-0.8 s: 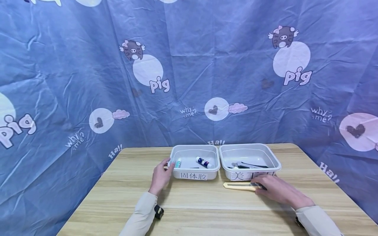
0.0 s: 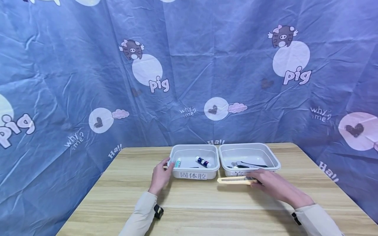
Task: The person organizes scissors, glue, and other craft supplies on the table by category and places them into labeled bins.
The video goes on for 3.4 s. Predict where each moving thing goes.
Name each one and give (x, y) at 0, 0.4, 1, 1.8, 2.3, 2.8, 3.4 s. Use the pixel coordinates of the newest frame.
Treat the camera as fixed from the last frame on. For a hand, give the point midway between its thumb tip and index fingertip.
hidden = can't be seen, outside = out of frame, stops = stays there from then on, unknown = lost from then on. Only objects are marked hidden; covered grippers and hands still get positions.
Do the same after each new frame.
yellow utility knife: (239, 180) (239, 177) (243, 169) (255, 160) (257, 162) (258, 163) (259, 165)
right hand: (253, 182) (255, 180) (259, 174) (272, 165) (274, 166) stops

